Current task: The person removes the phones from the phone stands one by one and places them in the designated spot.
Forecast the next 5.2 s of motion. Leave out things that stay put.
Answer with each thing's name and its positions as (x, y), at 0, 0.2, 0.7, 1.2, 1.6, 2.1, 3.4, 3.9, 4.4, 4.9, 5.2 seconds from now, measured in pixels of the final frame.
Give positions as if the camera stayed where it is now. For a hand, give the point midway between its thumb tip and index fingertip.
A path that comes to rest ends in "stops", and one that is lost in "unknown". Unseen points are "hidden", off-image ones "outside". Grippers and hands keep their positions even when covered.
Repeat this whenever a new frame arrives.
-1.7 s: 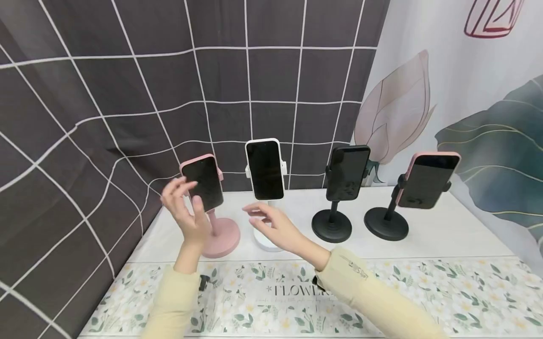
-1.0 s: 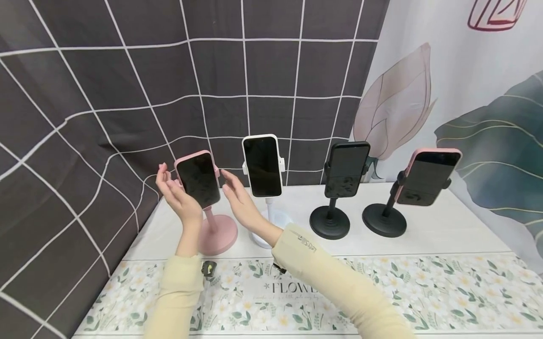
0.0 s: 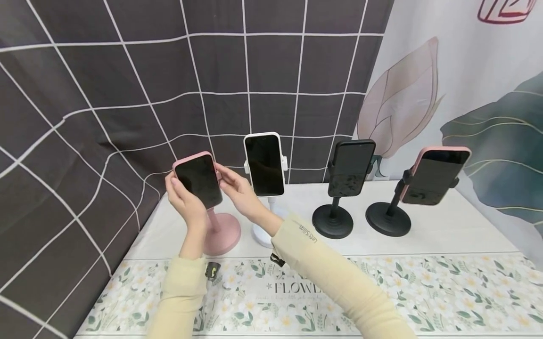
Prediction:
pink phone stand: (213, 218) (214, 222) (231, 241) (270, 261) (300, 267) (310, 268) (312, 261) stops
phone in pink case: (199, 182) (199, 182) (214, 200) (259, 221) (297, 226) (317, 232) (323, 224) stops
left hand: (180, 173) (181, 175) (194, 192) (242, 206) (280, 213) (302, 226) (306, 211) (305, 220) stops
right hand: (219, 173) (221, 176) (242, 195) (286, 212) (326, 221) (345, 228) (350, 211) (296, 202) (300, 202) stops

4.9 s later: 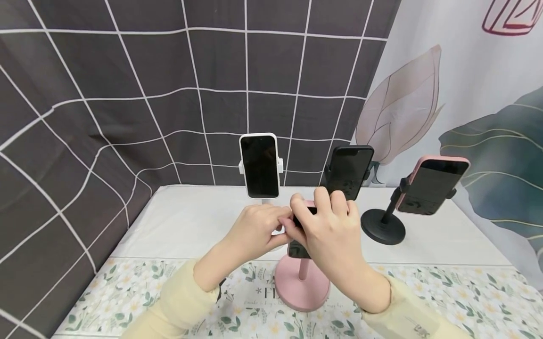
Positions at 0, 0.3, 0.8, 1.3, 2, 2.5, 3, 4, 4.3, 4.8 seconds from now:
left hand: (299, 227) (298, 229) (297, 229) (289, 231) (289, 233) (290, 230) (286, 224) (290, 222) stops
right hand: (295, 206) (298, 206) (299, 209) (302, 210) (307, 215) (309, 219) (307, 222) (307, 229) stops

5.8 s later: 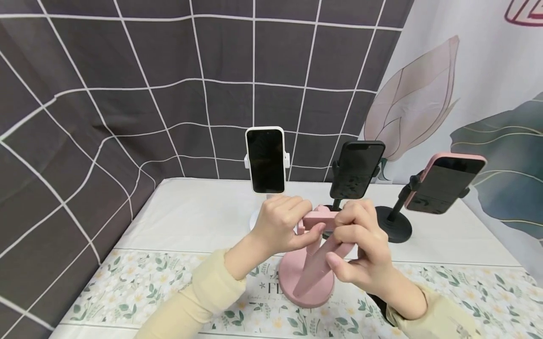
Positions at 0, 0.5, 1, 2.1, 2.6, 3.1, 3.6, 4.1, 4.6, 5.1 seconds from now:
phone in pink case: (327, 257) (341, 290) hidden (399, 294) (386, 292) (376, 291) stops
left hand: (315, 220) (337, 220) stops
right hand: (336, 248) (354, 283) unknown

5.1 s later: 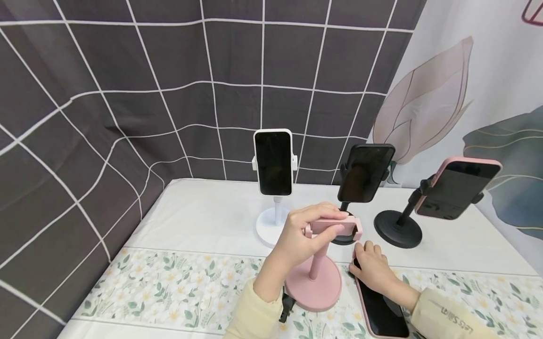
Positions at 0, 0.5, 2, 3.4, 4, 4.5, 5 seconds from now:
pink phone stand: (319, 261) (320, 261) (228, 221) (214, 204) stops
phone in pink case: (381, 295) (383, 297) (386, 306) stops
left hand: (347, 224) (346, 225) (228, 188) (213, 161) (211, 155) (252, 140) (260, 150)
right hand: (358, 265) (358, 265) (339, 253) (329, 248) (319, 208) (308, 151) (291, 151)

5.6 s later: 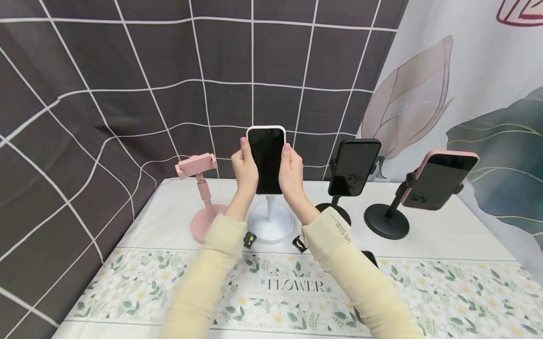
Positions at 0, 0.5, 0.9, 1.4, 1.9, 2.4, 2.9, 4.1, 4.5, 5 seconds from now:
white phone stand: (271, 202) (282, 220) (304, 257) (302, 258) (301, 250) stops
phone in white case: (267, 160) (284, 174) (306, 207) (308, 213) (305, 202) (305, 202) (305, 200) (311, 201) stops
left hand: (250, 151) (263, 165) (283, 199) (283, 209) (290, 192) (294, 189) (291, 200) (291, 209) stops
right hand: (287, 153) (309, 167) (329, 191) (331, 194) (327, 189) (306, 174) (282, 174) (288, 178) stops

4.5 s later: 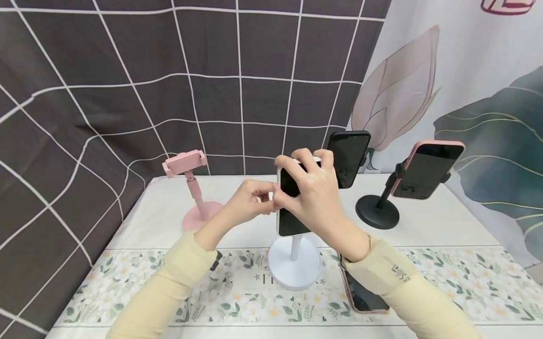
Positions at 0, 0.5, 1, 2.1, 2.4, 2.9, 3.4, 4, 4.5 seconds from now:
right hand: (282, 173) (281, 175) (280, 178) (281, 181) (282, 182) (283, 183) (282, 184) (286, 179) (296, 177)

